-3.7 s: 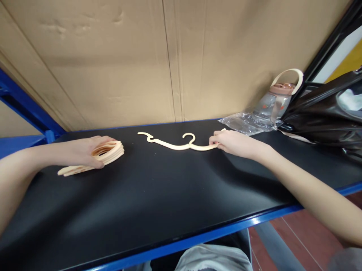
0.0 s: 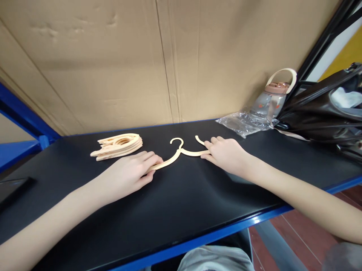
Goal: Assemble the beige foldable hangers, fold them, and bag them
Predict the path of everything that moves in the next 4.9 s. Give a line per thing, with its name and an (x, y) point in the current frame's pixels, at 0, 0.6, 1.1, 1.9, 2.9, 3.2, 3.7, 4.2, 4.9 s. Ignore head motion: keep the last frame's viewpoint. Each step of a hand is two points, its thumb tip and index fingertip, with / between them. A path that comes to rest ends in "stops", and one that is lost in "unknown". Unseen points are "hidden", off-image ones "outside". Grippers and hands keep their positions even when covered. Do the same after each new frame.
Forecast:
beige foldable hanger: (179, 151) (179, 150) (180, 152) (176, 169) (170, 171) (169, 173) (168, 175) (167, 174) (113, 136)
right hand: (203, 154)/(208, 148) (210, 152)/(205, 153) (215, 152)/(207, 155) (191, 166)/(186, 165) (186, 186)/(177, 164) (188, 179)/(180, 169) (188, 179)/(177, 167) (188, 178)/(175, 164) (191, 173)/(179, 159)

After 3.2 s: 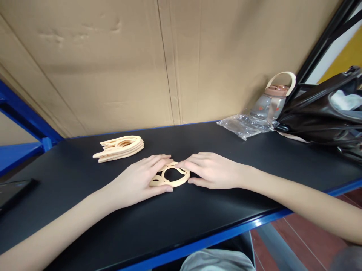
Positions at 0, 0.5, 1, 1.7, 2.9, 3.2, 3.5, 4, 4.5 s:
beige foldable hanger: (171, 175) (169, 177) (169, 176) (116, 138) (121, 142) (123, 143) (133, 146) (165, 155) (171, 157)
stack of folded beige hangers: (120, 148) (120, 148) (120, 148) (120, 148) (121, 149) (123, 150) (133, 153) (165, 159) (170, 160)
left hand: (172, 188)/(173, 165) (172, 189)/(175, 168) (170, 185)/(173, 167) (119, 144)/(120, 132) (119, 158)/(120, 138) (123, 159)/(123, 142) (132, 162)/(133, 144) (164, 169)/(155, 135) (165, 173)/(164, 144)
right hand: (189, 181)/(181, 171) (189, 180)/(178, 169) (190, 180)/(177, 166) (193, 175)/(180, 161) (193, 177)/(181, 165) (192, 178)/(181, 167) (192, 177)/(182, 167) (187, 175)/(179, 143) (188, 166)/(179, 147)

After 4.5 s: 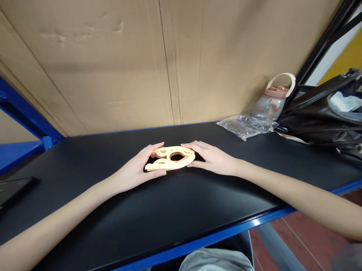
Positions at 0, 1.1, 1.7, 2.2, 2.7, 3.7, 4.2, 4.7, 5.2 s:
beige foldable hanger: (171, 157) (171, 152) (161, 150) (177, 176) (179, 174) (153, 164) (134, 157) stops
stack of folded beige hangers: (171, 160) (167, 157) (152, 149) (151, 135) stops
clear plastic bag: (245, 126) (245, 126) (249, 131) (212, 143) (211, 141) (208, 161) (191, 188) (196, 186) (178, 203)
left hand: (165, 172)/(164, 144) (164, 167)/(159, 139) (152, 153)/(144, 132) (145, 153)/(146, 132) (183, 198)/(194, 175) (166, 168)/(178, 154) (172, 174)/(180, 169) (177, 194)/(185, 167) (176, 182)/(180, 160)
right hand: (188, 165)/(179, 147) (193, 151)/(189, 134) (220, 137)/(229, 134) (200, 145)/(198, 144) (209, 146)/(209, 140) (212, 159)/(213, 164) (209, 166)/(212, 168) (222, 171)/(215, 171) (206, 181)/(188, 165)

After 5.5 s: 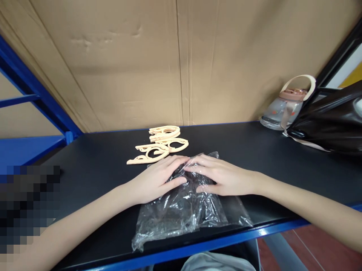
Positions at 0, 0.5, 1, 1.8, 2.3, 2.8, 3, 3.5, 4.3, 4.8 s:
beige foldable hanger: (149, 154) (149, 154) (149, 154) (149, 154) (153, 152) (155, 140) (163, 148) (186, 168) (225, 157) (193, 169)
clear plastic bag: (189, 202) (192, 215) (188, 210) (176, 194) (175, 199) (175, 199) (175, 199) (175, 199) (176, 203) (174, 202)
left hand: (185, 180)/(192, 161) (195, 188)/(202, 167) (195, 186)/(202, 166) (176, 167)/(178, 151) (160, 161)/(162, 147) (161, 149)/(158, 121) (172, 161)/(168, 126) (192, 192)/(187, 150) (174, 153)/(177, 154) (177, 156)/(180, 162)
right hand: (198, 190)/(184, 171) (189, 202)/(177, 191) (187, 196)/(176, 186) (210, 147)/(201, 147) (208, 149)/(199, 149) (207, 150)/(197, 142) (201, 160)/(195, 140) (193, 194)/(185, 150) (230, 171)/(218, 146) (199, 185)/(194, 160)

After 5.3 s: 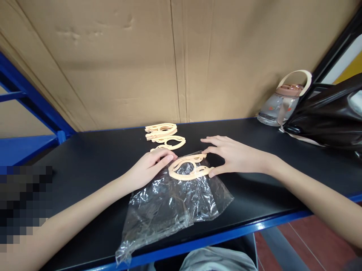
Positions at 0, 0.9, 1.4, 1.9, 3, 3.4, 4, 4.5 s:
beige foldable hanger: (188, 167) (186, 168) (181, 169) (178, 172) (175, 173) (173, 175) (166, 172) (171, 169)
clear plastic bag: (172, 200) (171, 201) (170, 199) (172, 197) (173, 195) (173, 196) (177, 197) (177, 187)
left hand: (174, 156)/(178, 161) (179, 190)/(185, 159) (180, 185)/(186, 161) (182, 184)/(186, 159) (184, 182)/(189, 160) (186, 181)/(189, 159) (166, 182)/(173, 158) (163, 160)/(168, 150)
right hand: (210, 179)/(202, 156) (204, 180)/(198, 156) (198, 183)/(191, 157) (193, 184)/(189, 160) (190, 179)/(186, 163) (189, 183)/(181, 163) (195, 183)/(184, 160) (205, 155)/(197, 161)

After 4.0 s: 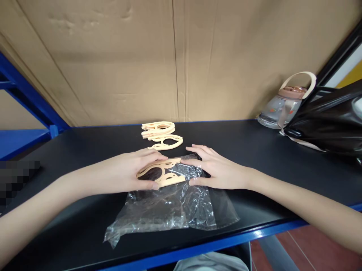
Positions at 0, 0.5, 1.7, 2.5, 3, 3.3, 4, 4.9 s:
beige foldable hanger: (167, 142) (167, 142) (208, 136) (215, 135) (223, 136) (215, 139) (212, 145) (186, 167)
clear plastic bag: (171, 200) (171, 190) (173, 186) (173, 186) (173, 186) (173, 186) (174, 186) (172, 194)
left hand: (159, 184)/(169, 159) (157, 160)/(164, 150) (169, 170)/(179, 159) (171, 173)/(179, 159) stops
right hand: (191, 186)/(180, 161) (203, 157)/(194, 163) (207, 140)/(205, 134) (203, 143)/(200, 137) (218, 135)/(228, 132) (211, 145)/(210, 133) (219, 155)/(210, 138) (191, 183)/(198, 164)

